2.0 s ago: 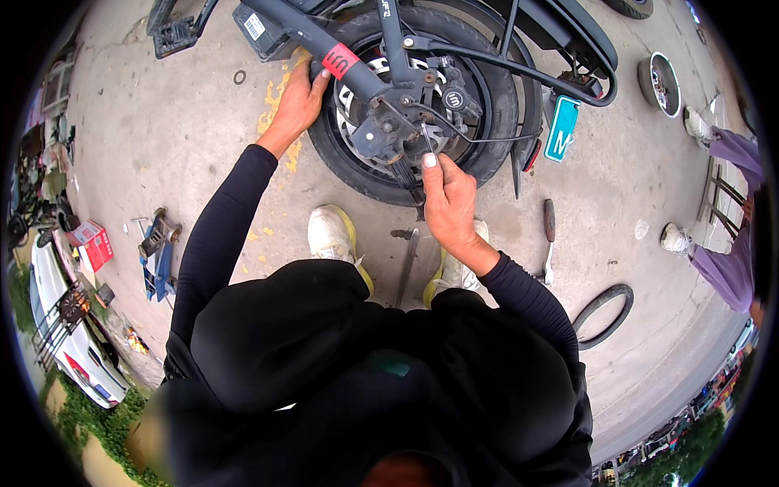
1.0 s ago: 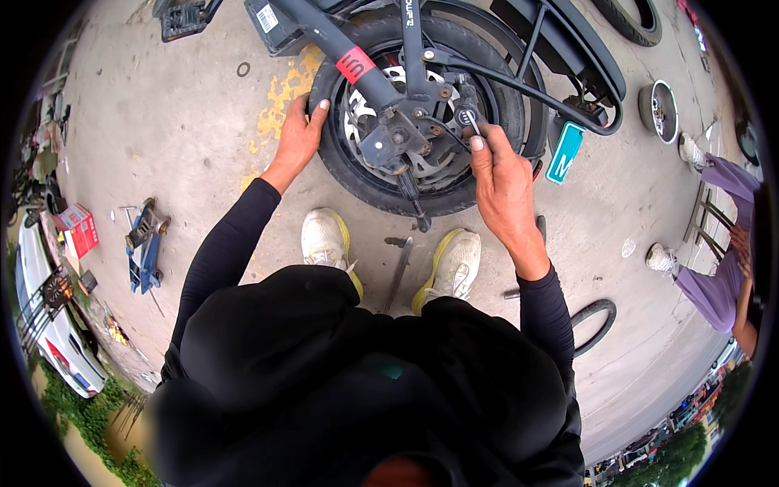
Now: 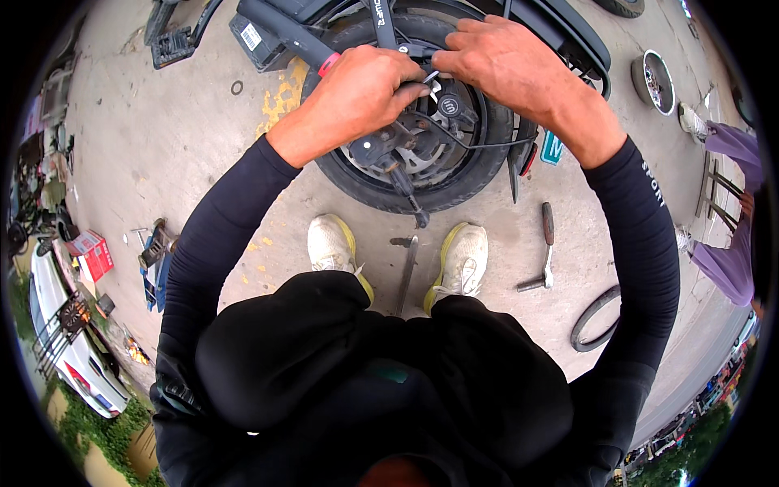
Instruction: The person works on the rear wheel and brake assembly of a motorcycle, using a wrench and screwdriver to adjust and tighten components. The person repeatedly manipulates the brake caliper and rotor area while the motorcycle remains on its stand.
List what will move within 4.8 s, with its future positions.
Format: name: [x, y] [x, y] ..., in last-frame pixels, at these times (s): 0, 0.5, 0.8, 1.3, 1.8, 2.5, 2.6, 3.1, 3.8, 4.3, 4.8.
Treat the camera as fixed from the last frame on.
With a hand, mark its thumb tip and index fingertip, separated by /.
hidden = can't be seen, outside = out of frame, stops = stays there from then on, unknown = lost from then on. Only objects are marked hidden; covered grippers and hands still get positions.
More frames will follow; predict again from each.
L-shaped metal hex key: [432, 77] [445, 80] [442, 111] [421, 120] [434, 100] [475, 148] [479, 147] [481, 146] [496, 142] [500, 165] [491, 177]
motorcycle rear wheel with brake disc: [407, 113] [407, 113] [407, 113] [407, 113] [407, 113] [387, 112] [387, 112] [385, 111] [415, 116] stops
left hand: [421, 90]/[417, 80] [414, 93]/[415, 81] [390, 93]/[413, 77] [395, 85]/[418, 75] [387, 68]/[405, 47] [308, 118]/[295, 78] [307, 118]/[294, 77] [310, 123]/[295, 108] [335, 153]/[335, 144] [443, 109]/[506, 64] [441, 112]/[507, 64]
right hand: [449, 70]/[451, 59] [473, 72]/[495, 70] [460, 131]/[477, 141] [418, 148]/[428, 160] [439, 131]/[438, 125] [479, 167]/[467, 168] [484, 164]/[472, 165] [486, 162]/[479, 166] [497, 162]/[492, 169] [486, 176]/[485, 169] [491, 185]/[490, 182]

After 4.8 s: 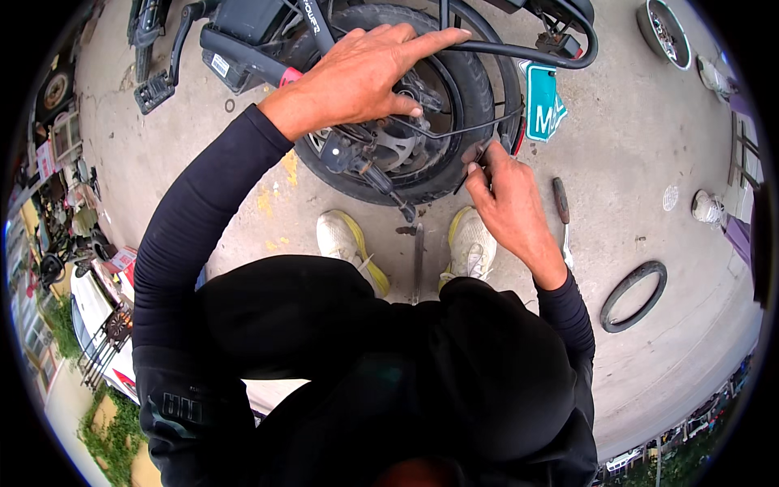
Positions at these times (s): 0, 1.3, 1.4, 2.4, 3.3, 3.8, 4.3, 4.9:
L-shaped metal hex key: [473, 166] [447, 120] [447, 119] [465, 172] [474, 160] [444, 139] [430, 112] hidden
left hand: [408, 105]/[462, 39] [414, 104]/[467, 36] [414, 104]/[468, 36] [418, 102]/[471, 38] [419, 102]/[476, 39] [423, 100]/[437, 29] [421, 104]/[431, 33] [400, 91]/[391, 26]
right hand: [474, 175]/[475, 170] [456, 123]/[460, 122] [456, 123]/[461, 123] [449, 128]/[453, 132] [447, 118]/[454, 128] [452, 159]/[444, 133] [433, 103]/[440, 89] [380, 52]/[380, 18]

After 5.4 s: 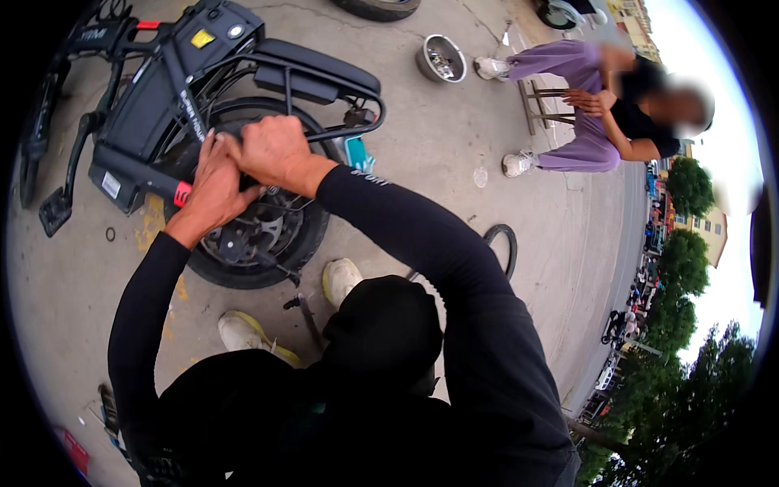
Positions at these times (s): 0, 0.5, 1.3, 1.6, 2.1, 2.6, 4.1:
L-shaped metal hex key: hidden hidden [288, 159] [310, 160] [295, 162] [292, 152] [291, 169]
left hand: [261, 187]/[256, 148] [266, 182]/[264, 144] [252, 157]/[264, 136] [278, 148]/[272, 138] [296, 200]/[281, 191] [260, 133]/[262, 124] [264, 152]/[267, 138]
right hand: [231, 140]/[259, 148] [248, 122]/[266, 128] [307, 180]/[316, 176] [317, 169]/[318, 160] [296, 163]/[287, 165] [296, 158]/[296, 155] [306, 196]/[292, 179]

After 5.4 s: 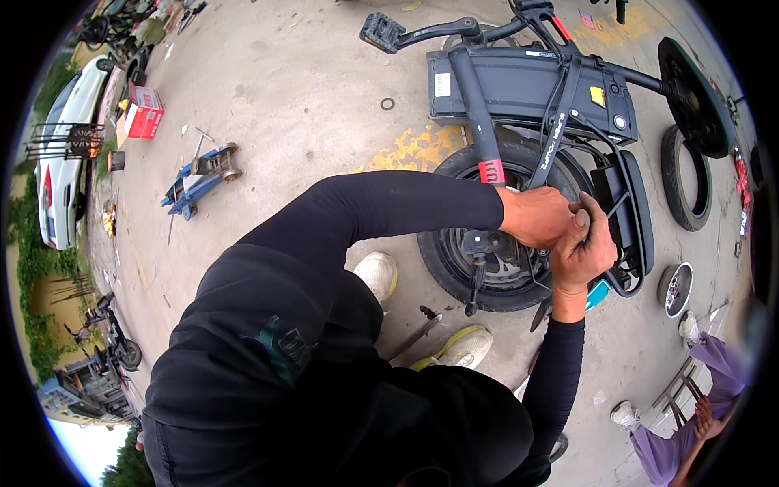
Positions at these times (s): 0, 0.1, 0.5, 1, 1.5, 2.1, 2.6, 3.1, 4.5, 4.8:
L-shaped metal hex key: [572, 209] [575, 206] [576, 199] [594, 151] [577, 215] [575, 219] [577, 218] [580, 213] hidden hidden
left hand: [552, 245]/[556, 231] [554, 245]/[555, 232] [560, 245]/[561, 238] [576, 226]/[577, 220] [576, 227]/[572, 216] [582, 222]/[569, 216] [588, 231]/[569, 225] [587, 224]/[578, 216] [555, 210]/[549, 201] [548, 221]/[541, 215]
right hand: [576, 204]/[582, 194] [580, 198]/[584, 192] [584, 179]/[588, 177] [583, 146]/[585, 160] [582, 229]/[575, 223] [586, 238]/[590, 231] [588, 216]/[588, 233] [585, 215]/[584, 235] [580, 205]/[576, 223] [578, 206]/[574, 220]

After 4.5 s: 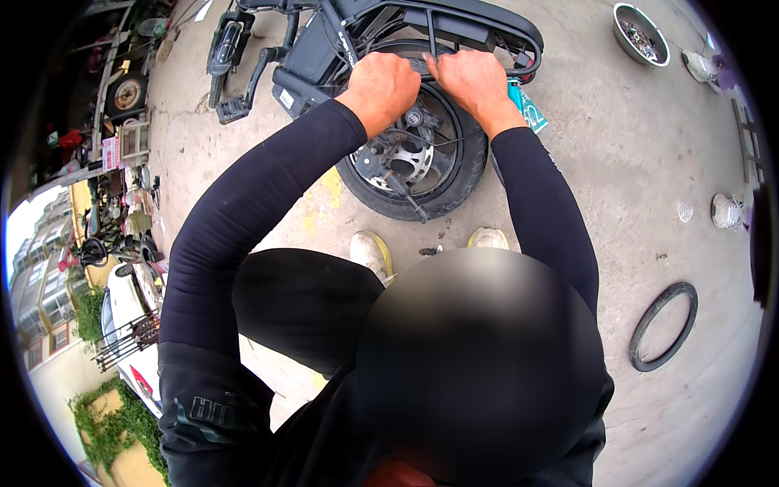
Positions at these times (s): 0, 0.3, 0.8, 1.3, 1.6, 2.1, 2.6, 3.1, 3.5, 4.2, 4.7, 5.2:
L-shaped metal hex key: hidden hidden hidden [391, 88] [379, 106] [396, 148] [443, 153] [473, 149] [418, 148] [409, 152] [404, 148] [427, 133]
motorcycle rear wheel with brake disc: [409, 141] [409, 141] [409, 141] [409, 141] [409, 141] [409, 141] [409, 141] [433, 140] [430, 143] [405, 139] stops
left hand: [404, 88]/[395, 88] [403, 100]/[397, 103] [406, 97]/[399, 100] [376, 98]/[365, 96] [367, 118]/[359, 120] [373, 164]/[373, 152] [376, 189]/[371, 179] [348, 145]/[344, 142] [355, 173]/[355, 173] [387, 166]/[389, 138] [395, 160]/[390, 136] [356, 139]/[361, 123]
right hand: [424, 63]/[453, 76] [423, 65]/[449, 77] [424, 66]/[451, 77] [453, 84]/[462, 76] [428, 120]/[454, 129] [411, 135]/[423, 126] [445, 135]/[435, 151] [469, 155]/[471, 156] [422, 158]/[422, 150] [414, 160]/[416, 154] [414, 154]/[415, 149] [422, 142]/[428, 142]

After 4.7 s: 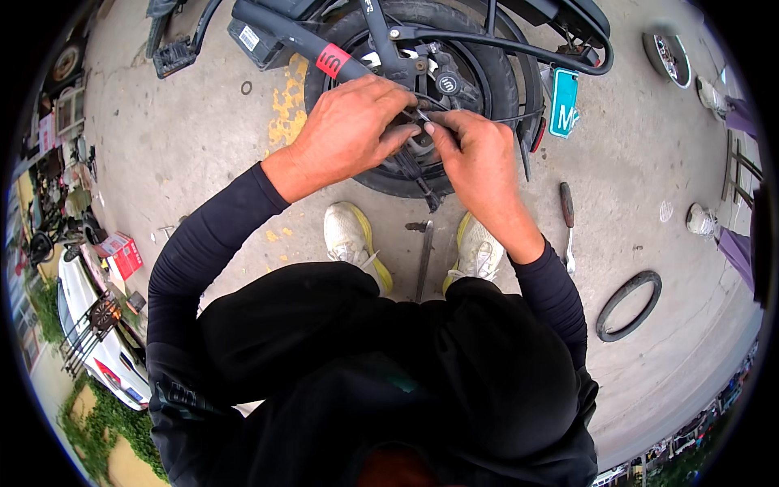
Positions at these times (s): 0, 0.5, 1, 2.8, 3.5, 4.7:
L-shaped metal hex key: [422, 117] [452, 101] [403, 103] [429, 117] [469, 115] [400, 62]
left hand: [408, 131]/[407, 99] [353, 96]/[361, 75] [376, 98]/[381, 79] [414, 122]/[412, 105] [408, 122]/[402, 113] [400, 90]/[383, 87]
right hand: [436, 126]/[436, 119] [447, 113]/[448, 111] [411, 131]/[417, 111] [451, 129]/[451, 129] [507, 115]/[479, 112] [372, 29]/[398, 57]

